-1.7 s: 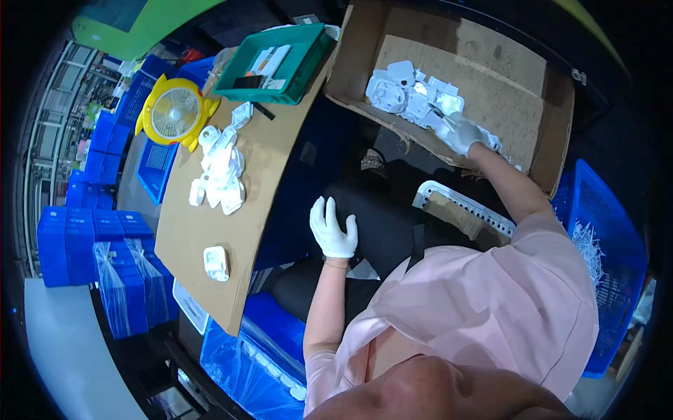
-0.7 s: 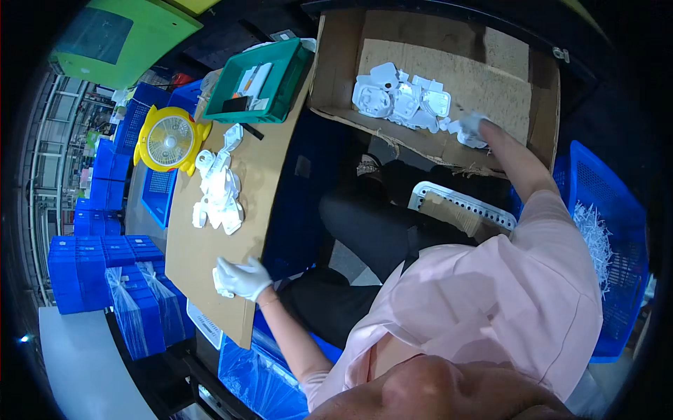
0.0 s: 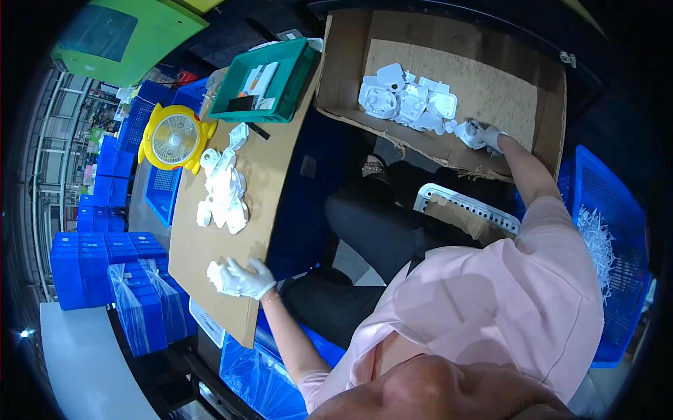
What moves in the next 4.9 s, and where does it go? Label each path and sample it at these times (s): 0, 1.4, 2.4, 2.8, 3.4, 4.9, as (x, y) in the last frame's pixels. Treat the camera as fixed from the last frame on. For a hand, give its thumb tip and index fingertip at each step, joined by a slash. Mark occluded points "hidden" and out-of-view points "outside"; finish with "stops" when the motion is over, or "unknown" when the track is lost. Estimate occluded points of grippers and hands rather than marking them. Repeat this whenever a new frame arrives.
white-handled cutting pliers: (478, 128) hidden (515, 88) hidden (392, 220) (404, 235)
white plastic housing with round hole: (469, 134) (347, 215) (342, 224) (330, 245) (340, 251) (363, 242)
left hand: (248, 259)/(227, 258) (353, 218)/(356, 197) (338, 221)/(354, 194) (324, 231)/(349, 195) (339, 231)/(347, 197) (376, 241)/(367, 204)
right hand: (475, 141)/(481, 142) (435, 127)/(438, 119) (513, 106)/(520, 87) unknown

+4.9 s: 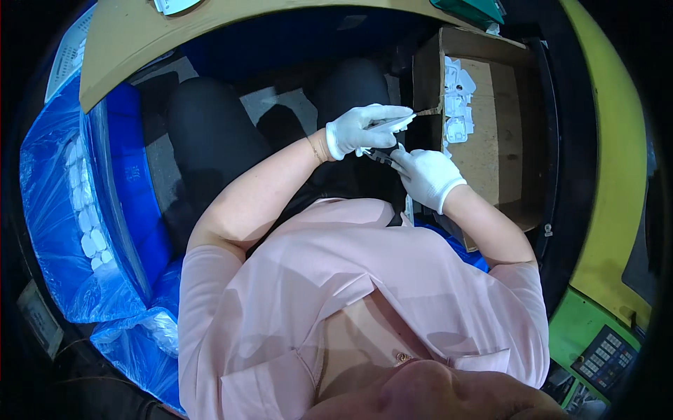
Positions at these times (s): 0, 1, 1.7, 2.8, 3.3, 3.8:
white-handled cutting pliers: (387, 161) (439, 149) (457, 108) (446, 129) (382, 144) (380, 145)
white plastic housing with round hole: (387, 128) outside hidden hidden hidden hidden
white plastic housing with round hole: hidden (461, 104) (448, 103) (397, 116) (354, 117) (344, 103)
left hand: (391, 141)/(407, 110) outside outside (392, 149)/(372, 69) (354, 118)/(375, 91) (349, 103)/(360, 74)
right hand: (402, 169)/(398, 160) (433, 156)/(438, 143) (444, 112)/(443, 113) (423, 140)/(427, 127) (376, 161)/(368, 142) (385, 161)/(381, 135)

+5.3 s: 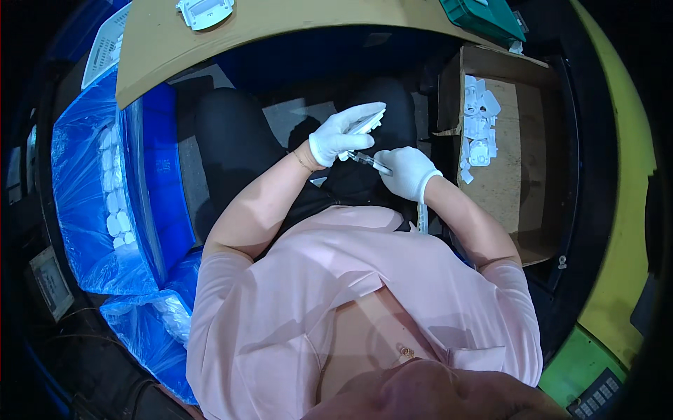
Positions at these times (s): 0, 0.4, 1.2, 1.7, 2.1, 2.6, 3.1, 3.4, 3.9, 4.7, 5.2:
white plastic housing with round hole: (361, 129) (353, 115) (358, 120) (363, 125) (365, 127) (364, 131) (346, 112) (346, 112) (342, 108) (335, 106) (336, 105)
left hand: (368, 143)/(382, 106) (354, 126)/(372, 88) (360, 136)/(379, 95) (366, 151)/(387, 106) (368, 154)/(387, 109) (369, 154)/(385, 112) (346, 118)/(364, 82) (344, 115)/(365, 81) (334, 97)/(360, 77) (320, 87)/(356, 74) (316, 88)/(358, 74)
right hand: (388, 170)/(382, 167) (385, 176)/(384, 161) (382, 179)/(381, 156) (382, 177)/(382, 158) (382, 178)/(382, 162) (387, 173)/(385, 170) (379, 174)/(381, 163) (379, 176)/(381, 161) (384, 181)/(379, 139) (381, 185)/(384, 133) (374, 188)/(382, 141)

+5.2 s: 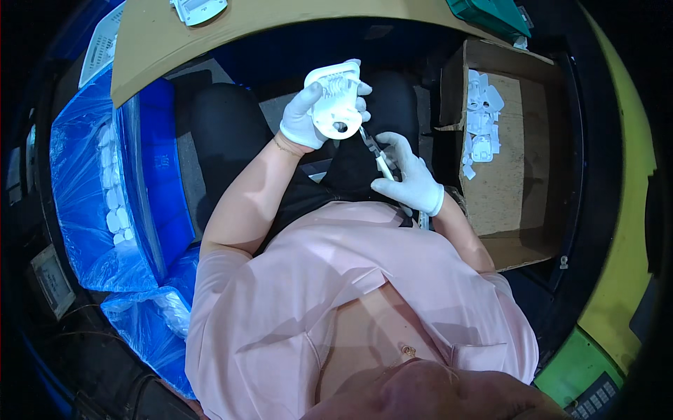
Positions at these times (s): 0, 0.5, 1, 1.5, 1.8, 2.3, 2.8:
white-handled cutting pliers: (379, 159) (383, 155) (387, 148) (396, 145) (380, 154) stops
white plastic housing with round hole: (334, 100) (332, 106) (323, 91) (331, 97) (335, 99) (347, 105) (356, 112)
left hand: (314, 82)/(358, 67) (306, 79)/(367, 74) (300, 71)/(347, 59) (320, 91)/(351, 61) (329, 106)/(354, 62) (347, 126)/(364, 73) (357, 142)/(376, 87)
right hand: (374, 184)/(383, 136) (383, 176)/(396, 131) (384, 165)/(393, 139) (430, 159)/(377, 134) (385, 184)/(375, 136) (394, 167)/(381, 136) (393, 169)/(379, 140)

